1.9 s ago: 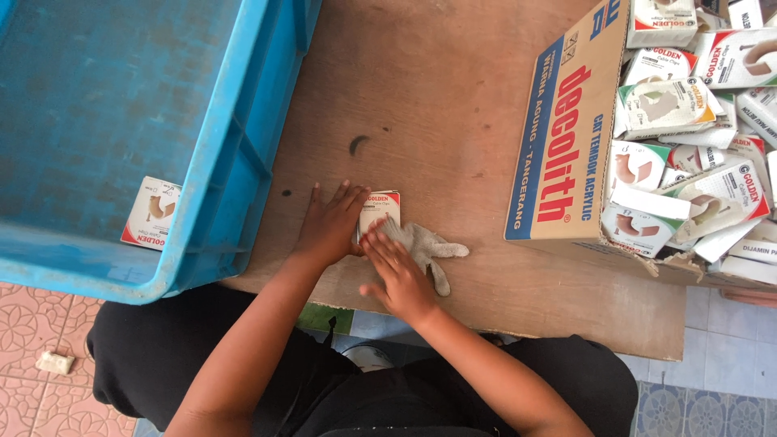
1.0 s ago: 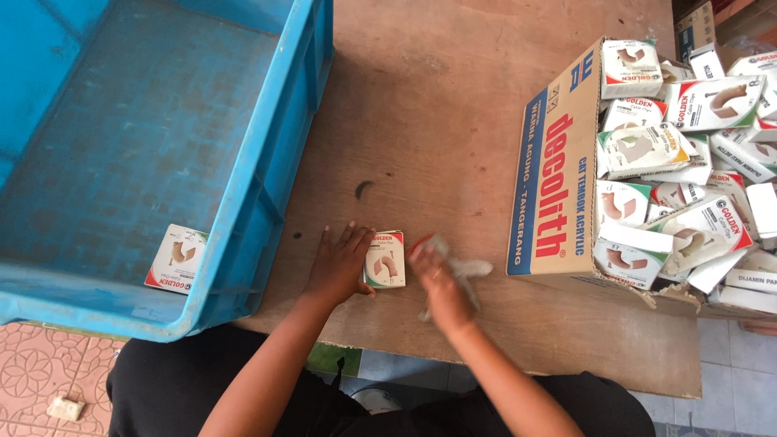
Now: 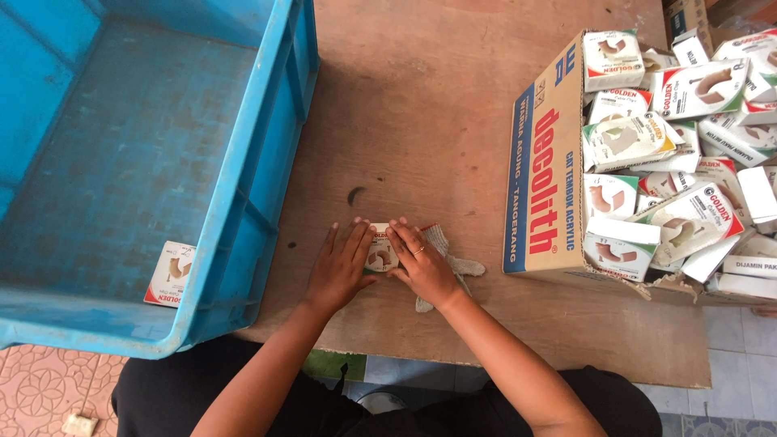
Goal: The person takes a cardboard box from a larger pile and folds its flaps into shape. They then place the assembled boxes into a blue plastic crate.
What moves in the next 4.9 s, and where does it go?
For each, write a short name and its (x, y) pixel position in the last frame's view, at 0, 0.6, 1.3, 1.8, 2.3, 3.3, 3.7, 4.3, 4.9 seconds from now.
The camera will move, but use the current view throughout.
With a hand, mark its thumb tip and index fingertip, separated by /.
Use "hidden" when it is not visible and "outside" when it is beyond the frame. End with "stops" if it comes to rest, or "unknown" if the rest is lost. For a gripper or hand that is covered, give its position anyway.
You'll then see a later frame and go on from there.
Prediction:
small white Golden cable clips box: (380, 249) (377, 251) (381, 270) (381, 269) (379, 269) (379, 267) (377, 267) (376, 264) (370, 269)
grey knit work glove with red cuff: (444, 260) (444, 260) (444, 261) (437, 265) (434, 278) (438, 289) (431, 285) (430, 289) (424, 273)
left hand: (373, 279)/(373, 228) (376, 272)/(378, 261) (384, 307)/(380, 257) (383, 296)/(372, 249) (382, 301)/(373, 248) (380, 301)/(374, 243) (377, 299)/(374, 238) (370, 305)/(373, 236) (363, 298)/(368, 236)
right hand: (387, 274)/(385, 231) (392, 269)/(390, 267) (400, 268)/(401, 256) (401, 260)/(382, 244) (400, 283)/(379, 258) (394, 305)/(382, 285) (362, 320)/(375, 266) (372, 333)/(374, 284) (352, 298)/(368, 248)

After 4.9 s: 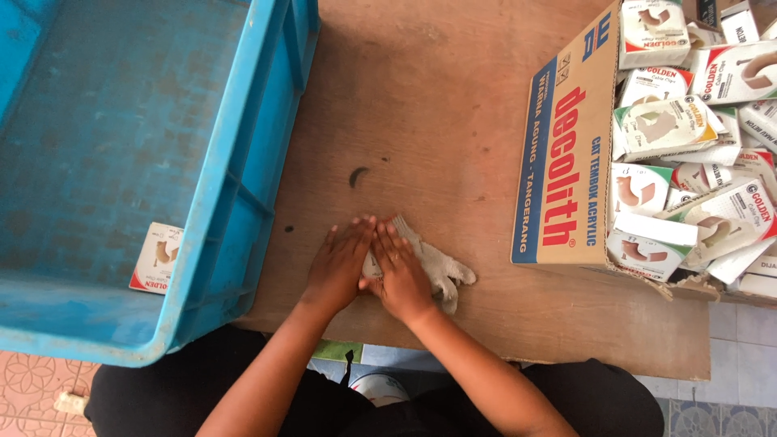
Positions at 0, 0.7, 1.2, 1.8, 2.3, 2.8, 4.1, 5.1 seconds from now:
grey knit work glove with red cuff: (431, 262) (431, 279) (425, 265) (419, 262) (427, 274) (424, 277) (423, 276) (420, 268)
right hand: (354, 287)/(371, 235) (364, 331)/(370, 273) (350, 295)/(362, 241) (346, 298)/(359, 243) (367, 324)/(376, 265) (349, 321)/(367, 262) (353, 323)/(360, 266) (352, 305)/(363, 247)

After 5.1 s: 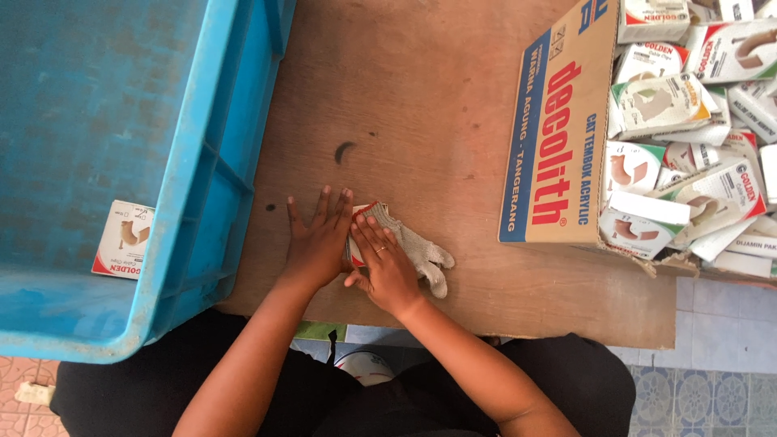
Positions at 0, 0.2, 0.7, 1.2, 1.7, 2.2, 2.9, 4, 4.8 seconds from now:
small white Golden cable clips box: (362, 237) (359, 235) (369, 234) (370, 229) (371, 233) (360, 240) (370, 235) (380, 223) (365, 230)
grey knit work glove with red cuff: (412, 249) (411, 240) (417, 252) (414, 262) (416, 263) (414, 245) (424, 259) (445, 249) (445, 249)
left hand: (354, 270)/(350, 194) (357, 268)/(350, 194) (358, 271)/(351, 199) (352, 267)/(353, 200) (358, 273)/(353, 199) (357, 270)/(348, 193) (361, 272)/(346, 198) (371, 255)/(372, 196) (357, 274)/(366, 245)
right hand: (340, 287)/(351, 227) (335, 261)/(354, 205) (355, 289)/(373, 234) (340, 314)/(346, 252) (356, 315)/(356, 259) (349, 266)/(356, 214) (373, 298)/(373, 256) (375, 251)/(384, 202) (382, 264)/(382, 256)

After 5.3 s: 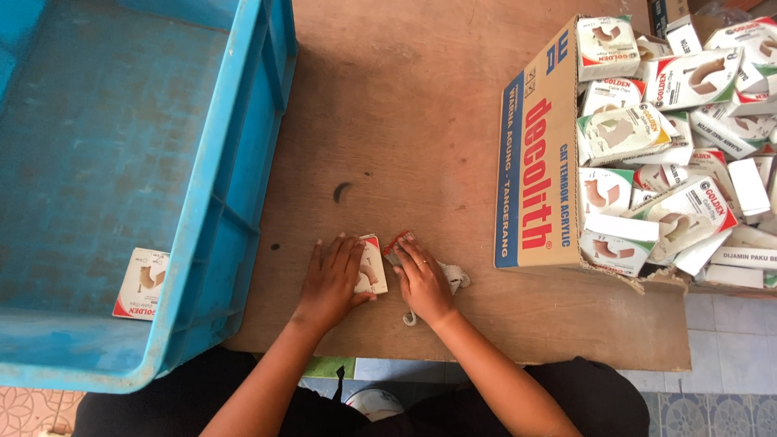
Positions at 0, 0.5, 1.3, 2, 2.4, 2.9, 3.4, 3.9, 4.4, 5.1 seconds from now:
grey knit work glove with red cuff: (437, 276) (416, 268) (410, 274) (404, 273) (404, 273) (408, 271) (413, 278) (405, 285) (409, 274) (419, 274)
left hand: (372, 297)/(362, 245) (365, 305)/(354, 243) (353, 305)/(353, 241) (347, 299)/(346, 230) (351, 301)/(346, 237) (357, 304)/(345, 237) stops
right hand: (395, 267)/(394, 250) (375, 272)/(360, 255) (347, 303)/(347, 273) (337, 308)/(353, 250) (329, 315)/(346, 257) (359, 317)/(367, 260) (363, 306)/(366, 267) (359, 330)/(364, 287) (353, 295)/(357, 253) (405, 270)/(386, 248)

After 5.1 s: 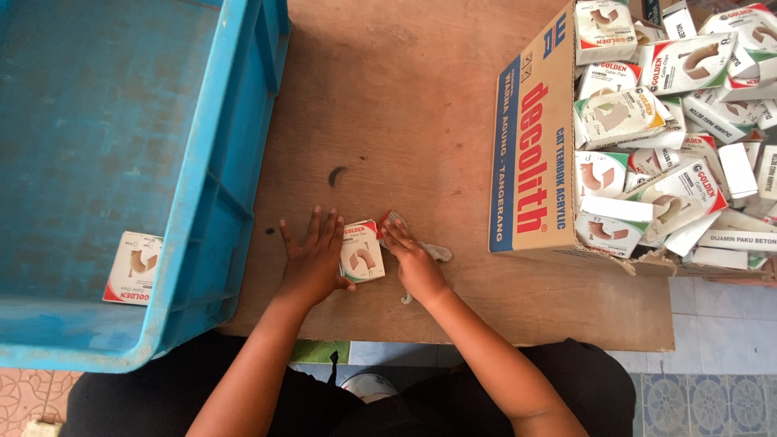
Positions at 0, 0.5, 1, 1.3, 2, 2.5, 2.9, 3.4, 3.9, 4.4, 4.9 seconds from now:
small white Golden cable clips box: (361, 251) (361, 248) (361, 251) (362, 253) (370, 250) (275, 184) (10, 110) (50, 195) (107, 258) (116, 285) (122, 291)
grey knit work glove with red cuff: (419, 252) (408, 264) (419, 248) (416, 262) stops
left hand: (355, 286)/(341, 220) (355, 287)/(341, 219) (355, 288)/(341, 220) (355, 290)/(343, 220) (358, 290)/(353, 218) (276, 276)/(201, 94) (9, 189)/outside (6, 228)/(16, 138) (68, 284)/(105, 210) (82, 270)/(98, 234) (90, 283)/(103, 240)
right hand: (400, 255)/(381, 233) (380, 276)/(357, 265) (409, 257)/(392, 234) (366, 286)/(362, 224) (387, 291)/(372, 219) (309, 264)/(251, 99) (52, 174)/outside (48, 215)/(28, 129) (88, 283)/(101, 203) (126, 297)/(125, 236) (135, 288)/(143, 249)

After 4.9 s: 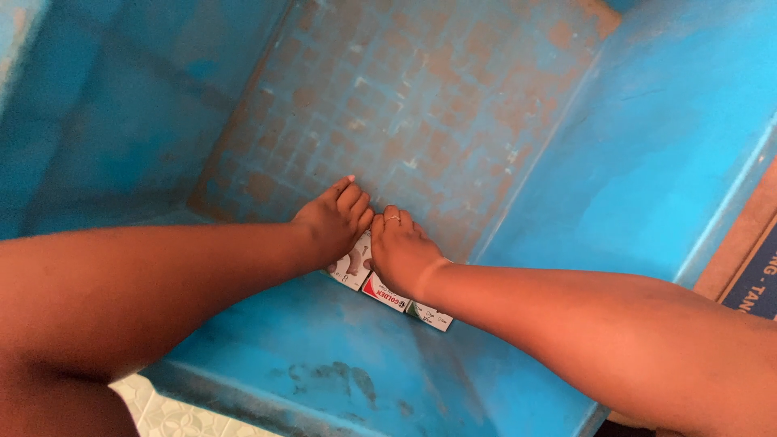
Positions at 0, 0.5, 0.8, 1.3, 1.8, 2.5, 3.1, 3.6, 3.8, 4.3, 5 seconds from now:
white Golden cable clips box with red corner: outside outside outside outside outside outside outside outside outside outside (634, 369)
left hand: (337, 252)/(357, 214) (342, 266)/(353, 223) (345, 268)/(355, 218) (362, 258)/(391, 174) (595, 388)/outside outside outside outside outside outside (581, 373)/(636, 319)
right hand: (369, 269)/(385, 233) (372, 264)/(385, 231) (371, 264)/(387, 231) (377, 266)/(413, 182) (660, 435)/outside outside outside outside outside outside (591, 366)/(627, 316)

